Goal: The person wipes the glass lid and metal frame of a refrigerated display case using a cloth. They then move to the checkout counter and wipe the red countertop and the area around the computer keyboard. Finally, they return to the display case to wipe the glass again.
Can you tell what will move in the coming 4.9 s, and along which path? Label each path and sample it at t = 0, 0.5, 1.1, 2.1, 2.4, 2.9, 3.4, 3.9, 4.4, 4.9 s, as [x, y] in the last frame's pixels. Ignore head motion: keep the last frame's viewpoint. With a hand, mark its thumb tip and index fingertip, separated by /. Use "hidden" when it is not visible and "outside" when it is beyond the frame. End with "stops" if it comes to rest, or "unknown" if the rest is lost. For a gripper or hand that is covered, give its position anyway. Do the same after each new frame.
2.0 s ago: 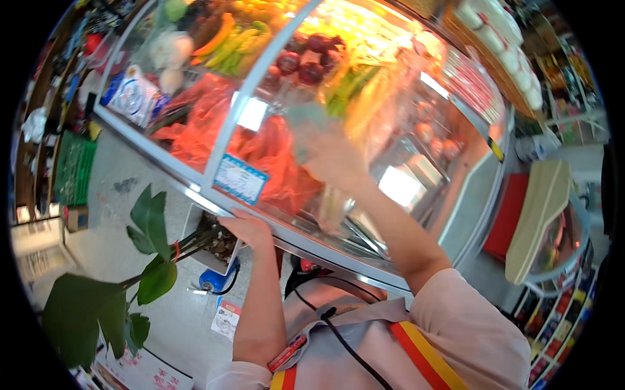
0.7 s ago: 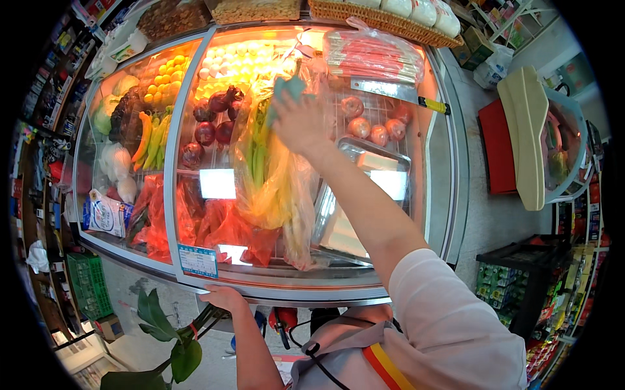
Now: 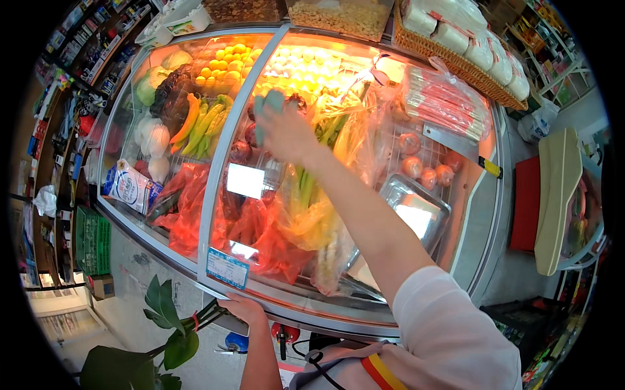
green cleaning cloth: [268, 106] [331, 46] [355, 311] [392, 289] [400, 309] [432, 312] outside outside outside outside
left hand: [228, 294]/[222, 295] [232, 296]/[223, 299] [228, 287]/[225, 292] [229, 278]/[226, 274] [299, 364]/[297, 359] outside outside outside outside outside
right hand: [269, 139]/[264, 121] [320, 61]/[321, 46] [380, 329]/[362, 321] [380, 308]/[383, 294] [400, 325]/[391, 316] [426, 322]/[425, 312] outside outside outside outside

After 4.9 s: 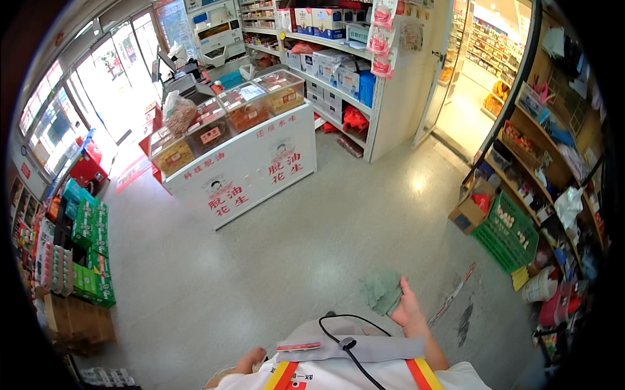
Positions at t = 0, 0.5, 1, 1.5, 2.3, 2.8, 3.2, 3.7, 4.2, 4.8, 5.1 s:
green cleaning cloth: [381, 291] [369, 175] [326, 103] [285, 86] [283, 72] [263, 65] [259, 65] [243, 62] [218, 64] [197, 74] [199, 81]
left hand: [260, 352]/[264, 350] [294, 194]/[293, 192] [242, 164]/[239, 162] [271, 88]/[267, 84] [269, 89]/[263, 88] [267, 89]/[259, 90] [264, 93]/[258, 96] [244, 75]/[240, 76] [219, 75]/[216, 75] [205, 79]/[203, 80] [205, 84]/[201, 85]
right hand: [398, 278]/[378, 276] [384, 166]/[369, 167] [334, 94]/[324, 98] [293, 90]/[286, 86] [281, 69]/[278, 73] [261, 58]/[257, 64] [259, 62]/[254, 64] [243, 59]/[238, 62] [219, 60]/[216, 63] [200, 72]/[197, 74] [205, 78]/[200, 80]

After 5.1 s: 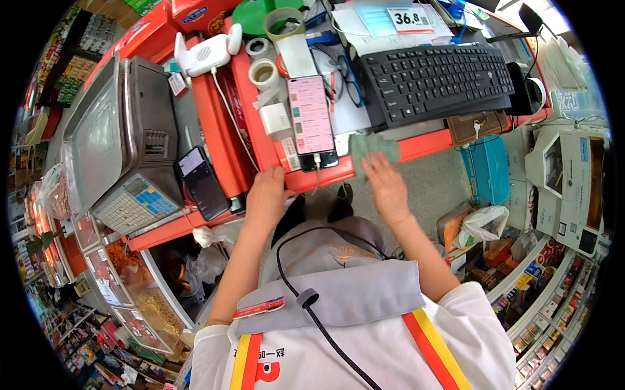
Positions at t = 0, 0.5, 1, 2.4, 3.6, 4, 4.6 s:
green cleaning cloth: [372, 150] [377, 149] [404, 142] [368, 170] [428, 155] [430, 156] [405, 166]
right hand: [379, 178]/[370, 156] [386, 177]/[378, 158] [405, 167]/[399, 149] [376, 186]/[368, 173] [415, 171]/[413, 159] stops

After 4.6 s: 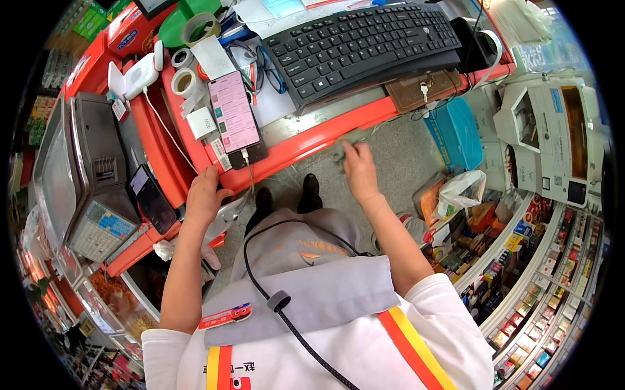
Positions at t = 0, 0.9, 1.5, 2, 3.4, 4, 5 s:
green cleaning cloth: [350, 144] [342, 146] [393, 123] [353, 142] [283, 169] [300, 162] [367, 107]
right hand: [358, 145]/[356, 134] [351, 151]/[349, 139] [391, 134]/[386, 122] [356, 153]/[348, 141] [298, 183]/[284, 173] [299, 182]/[289, 170] [356, 127]/[357, 117]

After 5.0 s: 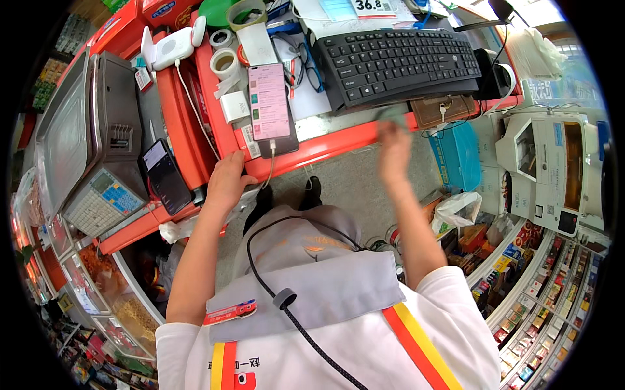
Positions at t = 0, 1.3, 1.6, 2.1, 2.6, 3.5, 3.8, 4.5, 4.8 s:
green cleaning cloth: [392, 119] [384, 125] [326, 138] [342, 131] [380, 123] [382, 130] stops
white paper receipt: [257, 44] [257, 44] [257, 44] [257, 44] [261, 50] [298, 182] [306, 294] [349, 383] outside
left hand: [253, 181]/[241, 164] [255, 180]/[242, 162] [256, 179]/[244, 160] [240, 111]/[231, 104] [248, 42]/[242, 38] [250, 220]/[238, 210] [244, 308]/[237, 309] unknown
right hand: [379, 137]/[380, 127] [382, 139]/[380, 128] [327, 164]/[319, 149] [337, 154]/[329, 139] [375, 145]/[371, 128] [359, 169]/[319, 131] [360, 274]/[338, 274] outside [413, 383]/[358, 383]

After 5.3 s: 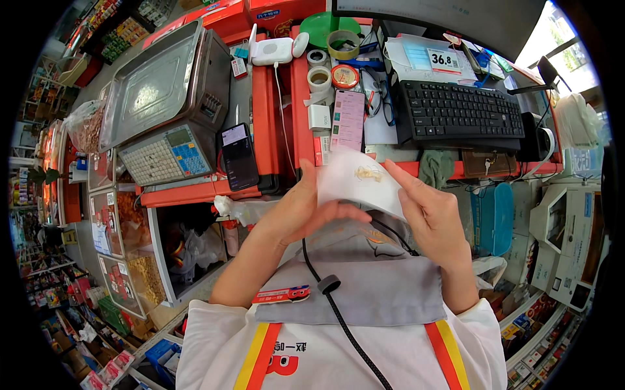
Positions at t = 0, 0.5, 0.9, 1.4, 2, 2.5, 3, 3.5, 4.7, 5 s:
green cleaning cloth: [436, 167] [436, 167] [436, 167] [436, 167] [436, 167] [436, 167] [436, 167] [436, 167] [254, 255] [175, 218]
white paper receipt: [359, 181] [375, 191] [371, 185] [372, 168] [359, 161] [361, 178] [342, 192] [308, 223] [198, 287] hidden
left hand: [309, 157]/[370, 156] [368, 172]/[365, 167] [363, 165]/[354, 171] [367, 178]/[364, 178] [357, 170]/[366, 169] [367, 186]/[380, 165] [341, 177]/[356, 190] [300, 231]/[322, 236] [194, 282]/[195, 282] [196, 295]/[196, 289]
right hand: [404, 198]/[391, 161] [386, 191]/[376, 154] [383, 175]/[373, 168] [384, 161]/[388, 145] [370, 179]/[369, 152] [368, 179]/[360, 171] [351, 196]/[338, 185] [349, 225]/[343, 225] [287, 245]/[283, 227] [217, 216]/[198, 202]

